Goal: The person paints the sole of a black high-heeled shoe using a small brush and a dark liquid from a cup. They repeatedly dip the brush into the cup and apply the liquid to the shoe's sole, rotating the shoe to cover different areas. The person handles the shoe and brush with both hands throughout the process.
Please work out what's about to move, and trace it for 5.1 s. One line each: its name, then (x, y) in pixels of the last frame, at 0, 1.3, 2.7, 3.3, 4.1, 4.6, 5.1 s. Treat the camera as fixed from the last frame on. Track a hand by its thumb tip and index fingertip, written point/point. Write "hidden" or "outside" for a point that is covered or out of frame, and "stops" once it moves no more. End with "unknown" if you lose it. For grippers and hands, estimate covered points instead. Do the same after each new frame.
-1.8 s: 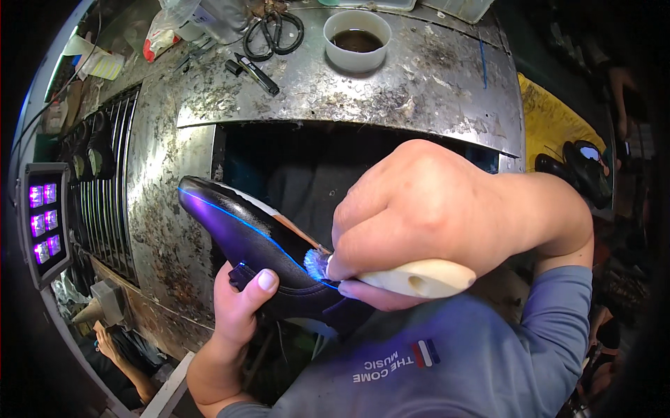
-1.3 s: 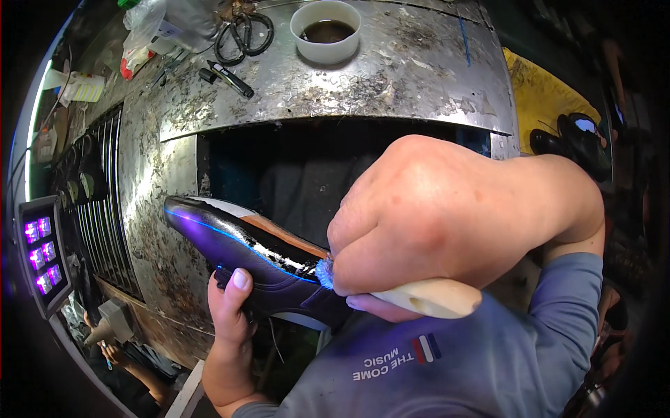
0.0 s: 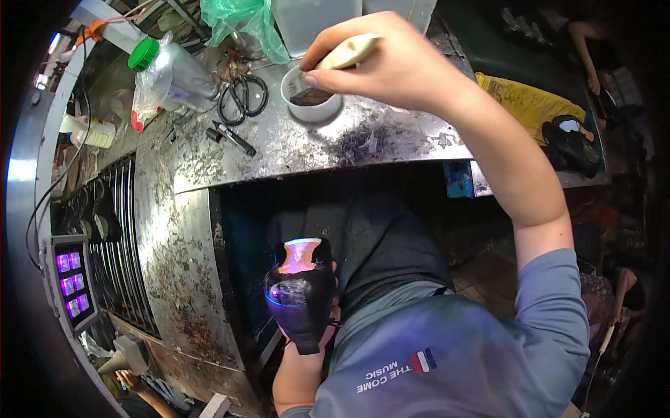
small brush with cream handle: (335, 60) (351, 303) (352, 284) (347, 254) (386, 164) (400, 134) (428, 129)
black shoe with white and tan underside: (301, 293) (277, 328) (269, 315) (284, 308) (175, 277) (117, 224) (107, 199)
left hand: (278, 278)/(317, 262) (303, 289)/(319, 278) (314, 284)/(313, 298) (314, 290)/(330, 285) (180, 294)/(168, 277) (113, 219)/(97, 229) (107, 207)/(95, 210)
right hand: (316, 82)/(313, 68) (310, 296)/(314, 268) (316, 308)/(311, 293) (343, 278)/(325, 270) (391, 185)/(373, 162) (405, 149)/(399, 127) (409, 145)/(400, 125)

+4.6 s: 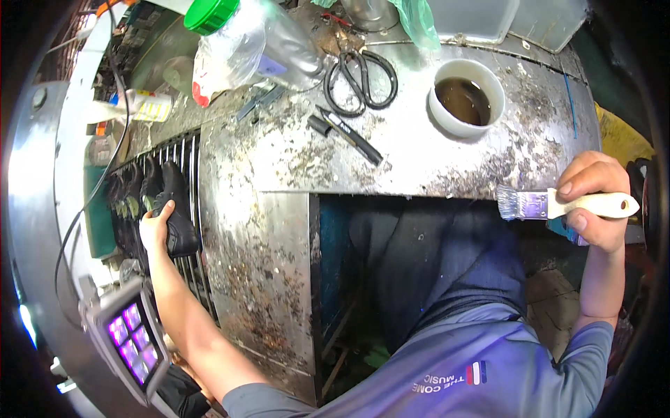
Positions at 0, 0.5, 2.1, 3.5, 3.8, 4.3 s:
small brush with cream handle: (567, 205) (583, 199) hidden (480, 82) (513, 83) (534, 282)
black shoe with white and tan underside: (176, 209) (164, 184) hidden (172, 229) stops
black shoe with white underside: hidden hidden (645, 174) (395, 344) (393, 369) (420, 392)
left hand: (171, 204)/(151, 212) (164, 192)/(149, 194) (428, 316)/(426, 299) (412, 364)/(394, 317) (426, 337)/(416, 306) (386, 372)/(396, 376)
right hand: (570, 228)/(566, 194) (565, 211)/(562, 185) unknown

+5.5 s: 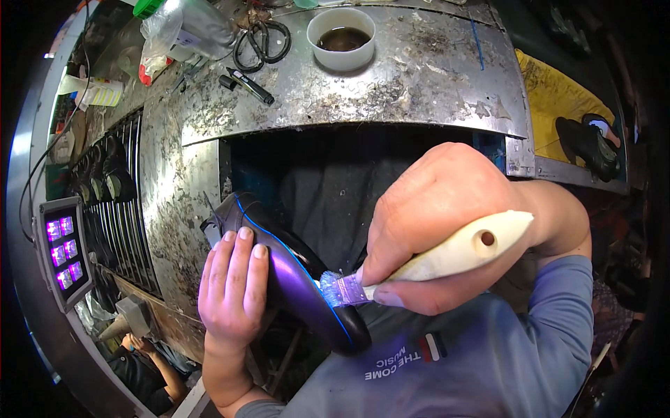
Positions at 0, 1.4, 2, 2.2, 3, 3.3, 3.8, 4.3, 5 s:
small brush with cream handle: (429, 261) (420, 267) (390, 256) (389, 254) (390, 22) (356, 28) (373, 38) (367, 240) (402, 283)
black shoe with white underside: (291, 274) (296, 260) (304, 267) (304, 268) (299, 263) (297, 261) (294, 264) (292, 261) (286, 262)
left hand: (261, 264)/(256, 247) (336, 323)/(307, 269) (312, 303)/(313, 263) (304, 294)/(312, 262) (288, 277)/(296, 256) (277, 273)/(293, 248) (274, 270)/(290, 246) (281, 269)/(296, 245) (270, 265)/(285, 250)
right hand: (383, 286)/(379, 280) (351, 262)/(333, 254) (347, 261)/(336, 252) (350, 266)/(347, 256) (358, 35)/(356, 23) (347, 37)/(350, 27) (348, 55)/(342, 34) (335, 262)/(332, 248) (373, 287)/(366, 276)

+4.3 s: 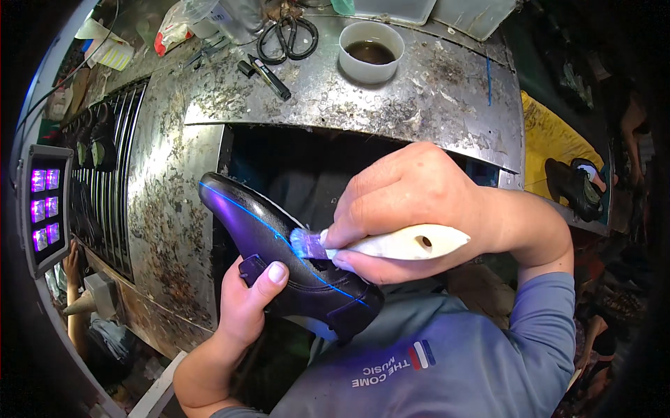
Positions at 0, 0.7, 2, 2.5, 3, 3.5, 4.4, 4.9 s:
small brush with cream handle: (382, 243) (408, 288) (428, 30) (398, 16) (399, 192) (369, 268) (383, 251) (388, 219)
black shoe with white underside: (288, 259) (279, 259) (303, 258) (288, 251) (272, 265) (264, 295) (263, 290) (270, 283)
left hand: (278, 265)/(290, 243) (264, 260)/(278, 247) (282, 240)/(328, 230) (295, 242)/(345, 226) (293, 243)/(325, 226) (290, 251)/(301, 249) (317, 250)/(311, 265) (324, 262)/(322, 271)
right hand: (347, 262)/(347, 247) (379, 290)/(375, 279) (400, 39)/(392, 30) (374, 19)/(372, 8) (348, 212)/(344, 191) (350, 258)/(361, 240) (348, 277)/(337, 259) (367, 248)/(352, 239)

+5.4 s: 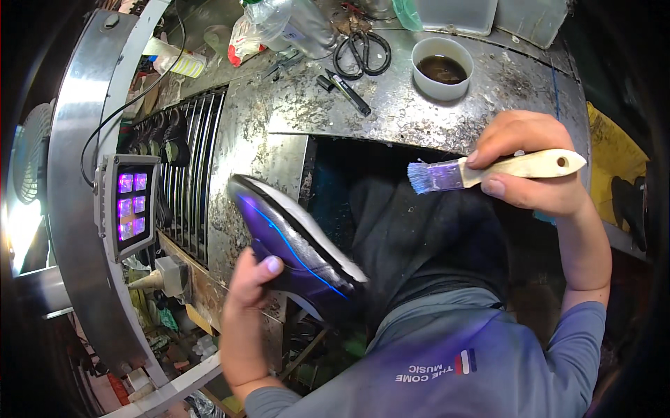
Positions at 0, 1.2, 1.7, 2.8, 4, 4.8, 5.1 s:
small brush with cream handle: (494, 170) (623, 161) (647, 191) (529, 257) (452, 39) (496, 98) (480, 229)
black shoe with white underside: (298, 254) hidden hidden hidden (194, 140) stops
black shoe with white and tan underside: (636, 212) (636, 212) (627, 205) (473, 198) (368, 274) (361, 288) (348, 284)
left hand: (277, 262)/(292, 233) (188, 142)/(170, 140) (216, 213)/(196, 210) (402, 301)/(424, 202) (346, 305)/(365, 260) (342, 280)/(351, 273) (340, 297)/(365, 296)
right hand: (487, 190)/(478, 165) (614, 153)/(614, 137) (632, 203)/(644, 188) (512, 266)/(527, 258) (442, 41)/(441, 36) (481, 109)/(472, 87) (462, 255)/(451, 227)

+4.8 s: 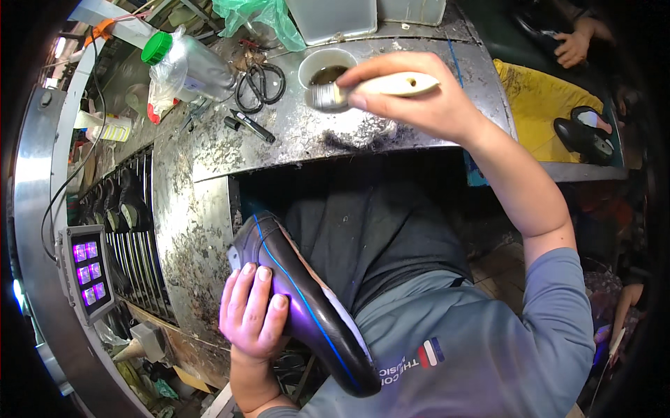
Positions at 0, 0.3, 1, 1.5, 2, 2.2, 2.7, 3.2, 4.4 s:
small brush with cream handle: (372, 89) (379, 215) (375, 238) (406, 266) (419, 278) (419, 279) (394, 271) (370, 263) (345, 67)
black shoe with white and tan underside: (306, 303) (295, 302) (292, 302) (287, 293) (283, 290) (280, 286) (287, 279) (301, 290) (296, 291)
left hand: (283, 300)/(283, 291) (286, 316)/(302, 308) (273, 307)/(281, 299) (258, 290)/(253, 268) (269, 293)/(238, 254) (279, 293)/(240, 254) (323, 323)/(291, 281) (321, 332)/(310, 288) (278, 299)/(293, 276)
right hand: (358, 105)/(347, 87) (367, 245)/(349, 223) (350, 277)/(343, 266) (373, 293)/(365, 287) (377, 295)/(371, 291) (370, 291)/(363, 288) (347, 270)/(333, 266) (335, 269)/(322, 262) (340, 74)/(339, 65)

